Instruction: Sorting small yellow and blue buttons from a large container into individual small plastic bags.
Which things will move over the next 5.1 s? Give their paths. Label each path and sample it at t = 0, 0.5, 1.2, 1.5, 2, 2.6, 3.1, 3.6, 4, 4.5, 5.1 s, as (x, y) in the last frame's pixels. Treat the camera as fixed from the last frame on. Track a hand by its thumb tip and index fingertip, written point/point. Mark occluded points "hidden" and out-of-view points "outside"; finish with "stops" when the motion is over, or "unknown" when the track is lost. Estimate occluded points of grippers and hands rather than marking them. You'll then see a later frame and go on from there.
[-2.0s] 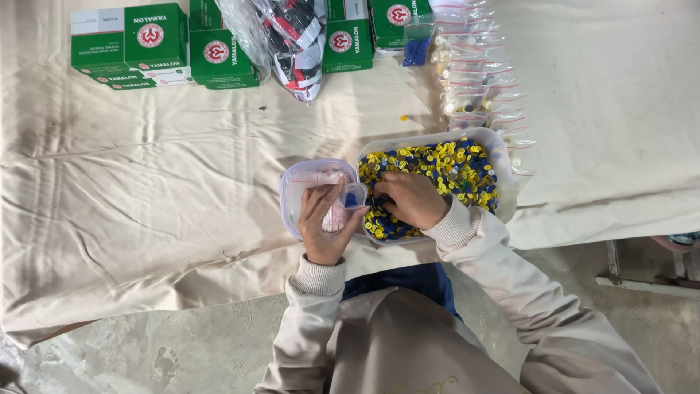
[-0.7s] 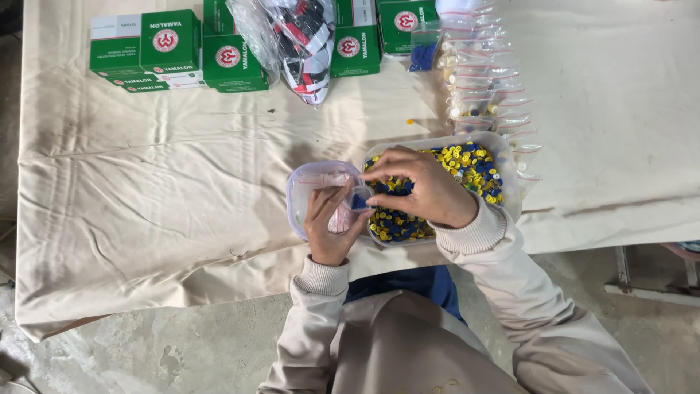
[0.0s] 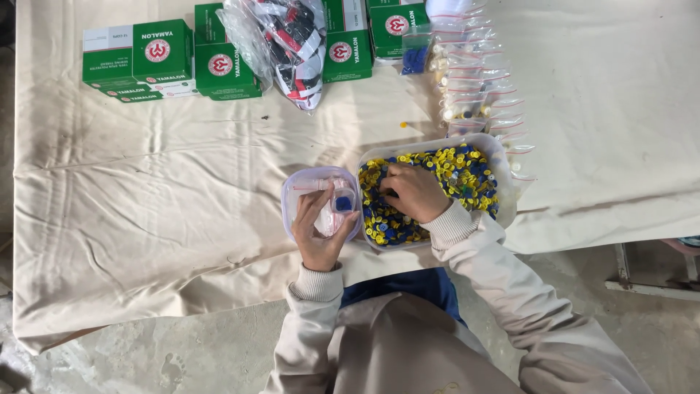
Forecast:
small blue button: hidden hidden hidden hidden hidden hidden hidden (378, 200) (360, 201) hidden hidden
right hand: (385, 197)/(386, 194) (380, 200)/(377, 192) (384, 198)/(380, 196) (382, 201)/(381, 201) (382, 201)/(378, 199) (389, 195)/(384, 190) (371, 209)/(376, 208) (383, 198)/(379, 197) (362, 205)/(360, 196) (349, 203)/(348, 197) (393, 235)/(385, 226)

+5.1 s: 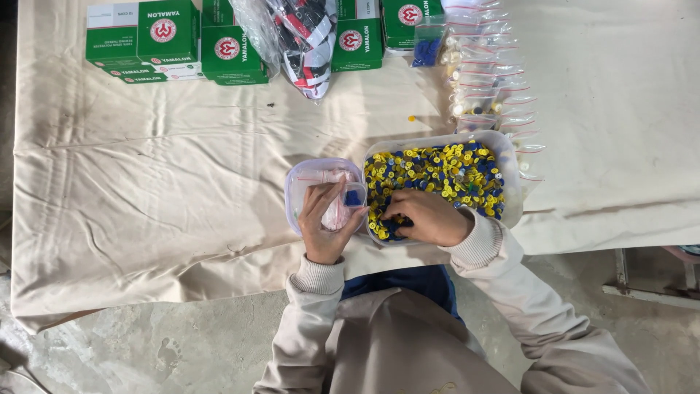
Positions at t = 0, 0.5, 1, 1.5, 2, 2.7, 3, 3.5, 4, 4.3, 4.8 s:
right hand: (398, 229)/(390, 220) (392, 225)/(390, 222) (390, 207)/(388, 199) (380, 197)/(375, 188) (397, 229)/(398, 224) (382, 199)/(378, 192) (369, 195)/(364, 188) (365, 192)/(357, 179) (395, 177)/(391, 177) (376, 194)/(374, 188) (376, 192)/(378, 189)

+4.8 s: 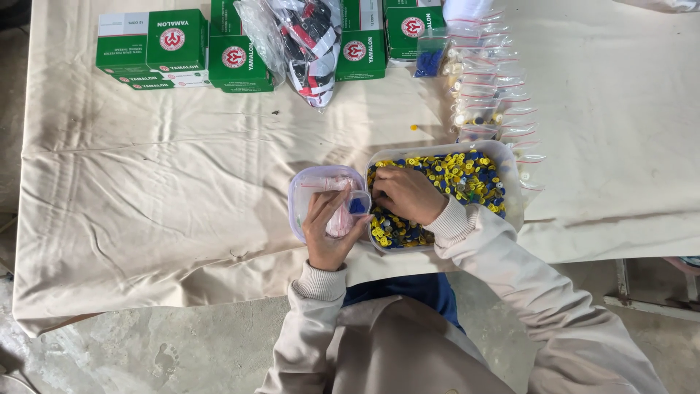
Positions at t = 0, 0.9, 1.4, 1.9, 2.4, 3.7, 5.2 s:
right hand: (377, 199)/(378, 196) (385, 194)/(383, 190) (385, 176)/(384, 175) (393, 181)/(398, 183) (406, 174)/(399, 178) (363, 202)/(361, 193) (411, 209)/(406, 196)

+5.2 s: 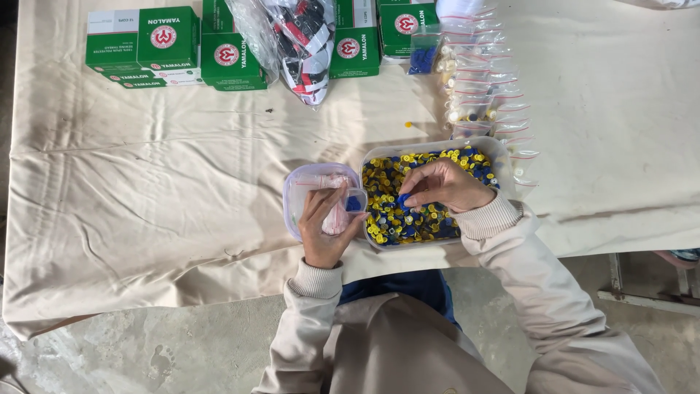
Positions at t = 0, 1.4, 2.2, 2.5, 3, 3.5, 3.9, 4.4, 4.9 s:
right hand: (407, 206)/(402, 193) (406, 197)/(403, 192) (412, 190)/(410, 177) (403, 192)/(399, 180) (377, 196)/(372, 187) (396, 200)/(399, 196) (398, 199)/(395, 198) (406, 191)/(401, 183) (361, 196)/(356, 187)

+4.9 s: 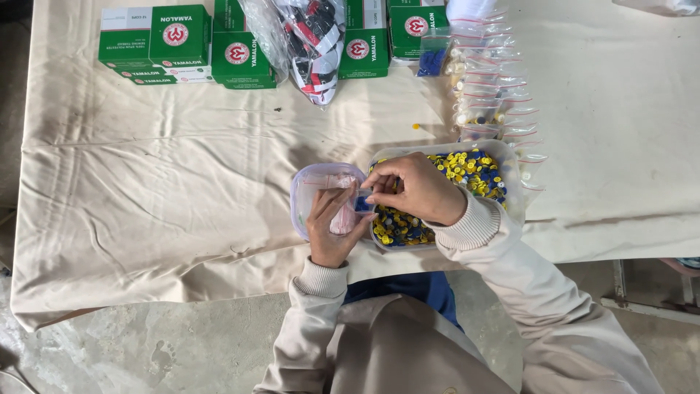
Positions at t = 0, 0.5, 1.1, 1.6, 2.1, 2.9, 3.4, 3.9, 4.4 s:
right hand: (369, 197)/(365, 187) (354, 192)/(353, 187) (399, 200)/(399, 200) (393, 196)/(396, 193) (393, 182)/(389, 181) (390, 185)/(387, 187) (366, 201)/(359, 192) (390, 182)/(390, 184) (386, 182)/(388, 179)

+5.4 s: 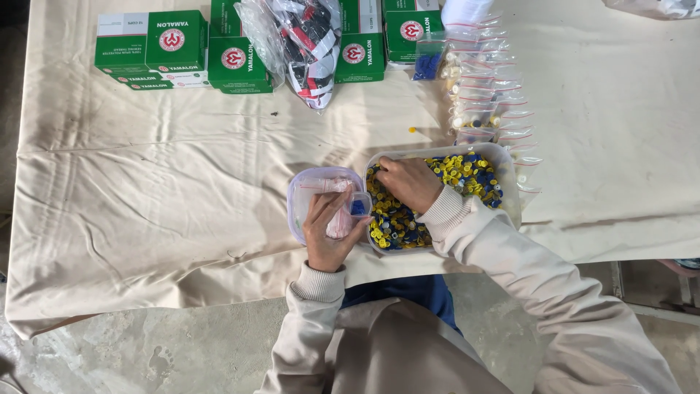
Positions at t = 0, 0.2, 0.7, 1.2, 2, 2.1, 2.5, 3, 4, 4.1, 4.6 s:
right hand: (383, 176)/(385, 180) (379, 180)/(385, 183) (368, 200)/(365, 197) (389, 211)/(389, 213) (385, 216)/(383, 214) (387, 216)/(384, 212) (396, 204)/(392, 195) (379, 197)/(376, 193) (384, 204)/(385, 203) (387, 206)/(389, 204) (379, 218)/(374, 209)

